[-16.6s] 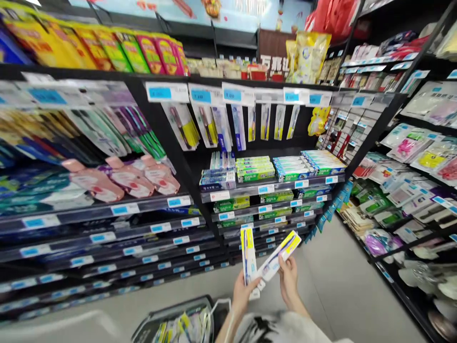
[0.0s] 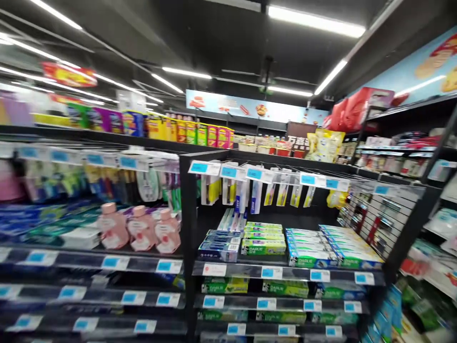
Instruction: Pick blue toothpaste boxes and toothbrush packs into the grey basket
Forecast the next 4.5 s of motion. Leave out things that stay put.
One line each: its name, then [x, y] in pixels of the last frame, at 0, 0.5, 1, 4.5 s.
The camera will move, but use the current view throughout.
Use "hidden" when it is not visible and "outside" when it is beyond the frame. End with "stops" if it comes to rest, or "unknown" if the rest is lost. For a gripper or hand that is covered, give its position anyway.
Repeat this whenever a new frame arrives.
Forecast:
yellow and white toothbrush pack: hidden hidden [266, 332] [281, 193]

